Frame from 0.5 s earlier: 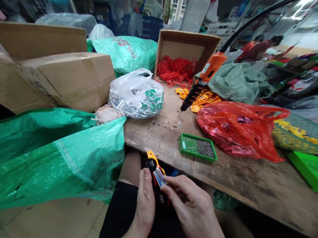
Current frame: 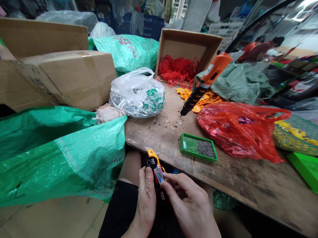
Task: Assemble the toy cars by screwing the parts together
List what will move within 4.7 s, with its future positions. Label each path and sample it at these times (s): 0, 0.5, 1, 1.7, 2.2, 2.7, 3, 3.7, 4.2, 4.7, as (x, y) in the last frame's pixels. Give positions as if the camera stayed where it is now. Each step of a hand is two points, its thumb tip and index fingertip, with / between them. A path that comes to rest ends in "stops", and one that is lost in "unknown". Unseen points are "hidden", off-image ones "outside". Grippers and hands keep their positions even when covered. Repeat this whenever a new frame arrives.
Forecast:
left hand: (147, 168)/(154, 172) (153, 169)/(154, 171) (153, 170)/(153, 172) (153, 171)/(153, 173) (153, 173)/(151, 172) (154, 172)/(150, 170) (152, 172)/(150, 173) (151, 170)/(153, 174) (151, 169)/(154, 172) (152, 173)/(156, 175)
right hand: (165, 181)/(160, 177) (163, 178)/(162, 184) (163, 175)/(163, 180) (164, 175)/(164, 186) (165, 174)/(164, 184) (164, 175)/(164, 184) (161, 176)/(163, 185) (160, 174)/(163, 180) (159, 174)/(162, 180) (161, 179)/(163, 185)

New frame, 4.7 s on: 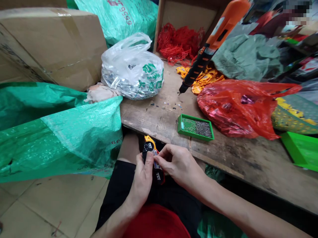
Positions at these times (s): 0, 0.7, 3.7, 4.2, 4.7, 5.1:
black toy car chassis: (153, 162) (150, 161) hidden hidden hidden (158, 157)
orange and red toy car body: (156, 153) (153, 150) hidden hidden hidden (166, 154)
orange electric screwdriver: (213, 45) (213, 45) (213, 45) (231, 48) (237, 86) (235, 88)
right hand: (157, 157)/(159, 162) (158, 155)/(158, 160) (208, 77)/(210, 73) (203, 57)/(209, 55) (210, 87)/(211, 83) (208, 86)/(208, 92)

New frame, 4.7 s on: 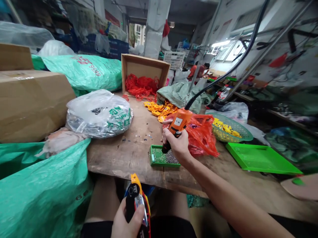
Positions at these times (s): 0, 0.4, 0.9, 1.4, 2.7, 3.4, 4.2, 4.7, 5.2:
black toy car chassis: hidden (134, 206) (134, 205) (134, 203) (139, 199) (141, 196) stops
orange and red toy car body: hidden (142, 199) (143, 197) (143, 197) (147, 193) (148, 188) stops
orange electric screwdriver: (175, 130) (175, 132) (171, 132) (170, 132) (184, 146) (162, 203) (157, 201) (162, 197) (151, 176)
right hand: (163, 128)/(164, 123) (161, 128)/(164, 130) (159, 128)/(161, 130) (158, 129)/(161, 131) (172, 139)/(173, 136) (157, 181)/(161, 180) (154, 184)/(157, 183) (153, 179)/(160, 188) (147, 162)/(151, 161)

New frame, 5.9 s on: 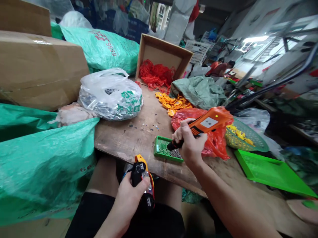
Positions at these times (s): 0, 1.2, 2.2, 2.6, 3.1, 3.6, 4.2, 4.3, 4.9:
orange electric screwdriver: (200, 128) (185, 127) (204, 129) (213, 190) (190, 199) (189, 195) (194, 186) (194, 185) (191, 185)
right hand: (182, 120)/(185, 125) (172, 121)/(174, 124) (182, 123)/(185, 128) (193, 170)/(195, 174) (176, 185)/(179, 184) (172, 182)/(173, 181) (170, 175)/(174, 179) (169, 173)/(174, 179) (164, 171)/(171, 180)

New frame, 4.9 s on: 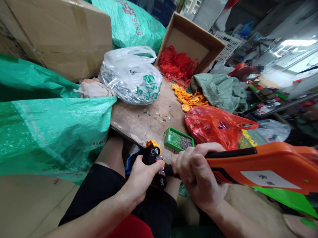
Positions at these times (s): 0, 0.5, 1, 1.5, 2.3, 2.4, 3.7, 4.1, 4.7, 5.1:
black toy car chassis: (155, 165) (154, 165) (152, 165) (148, 163) (134, 168) (133, 167) (142, 157) (143, 157) (144, 160) (135, 165)
orange and red toy car body: (160, 160) (160, 161) (159, 161) (157, 162) (142, 160) (142, 159) (151, 156) (151, 155) (153, 146) (163, 148)
orange electric screwdriver: (234, 167) (229, 169) hidden hidden (236, 94) (235, 93) (225, 79) stops
right hand: (193, 153)/(197, 163) (190, 151)/(195, 163) (185, 145)/(190, 149) (222, 114)/(216, 119) (198, 104)/(206, 98) (197, 105)/(205, 99) (146, 169)/(148, 146) (150, 166)/(146, 144) (159, 157)/(154, 143) (171, 146)/(161, 140)

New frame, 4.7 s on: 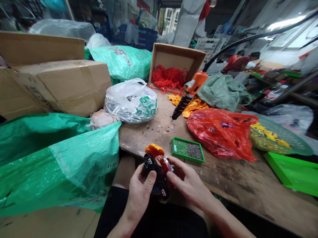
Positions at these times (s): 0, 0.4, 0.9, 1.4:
black toy car chassis: (155, 176) (147, 182) (145, 180) (146, 177)
orange and red toy car body: (160, 161) (170, 161) (171, 161) (166, 162)
left hand: (156, 168)/(155, 163) (143, 174)/(147, 170) (138, 177)/(141, 173) (140, 171)/(146, 172)
right hand: (168, 171)/(161, 157) (176, 157)/(167, 153) (178, 155)/(167, 154) (174, 165)/(167, 154)

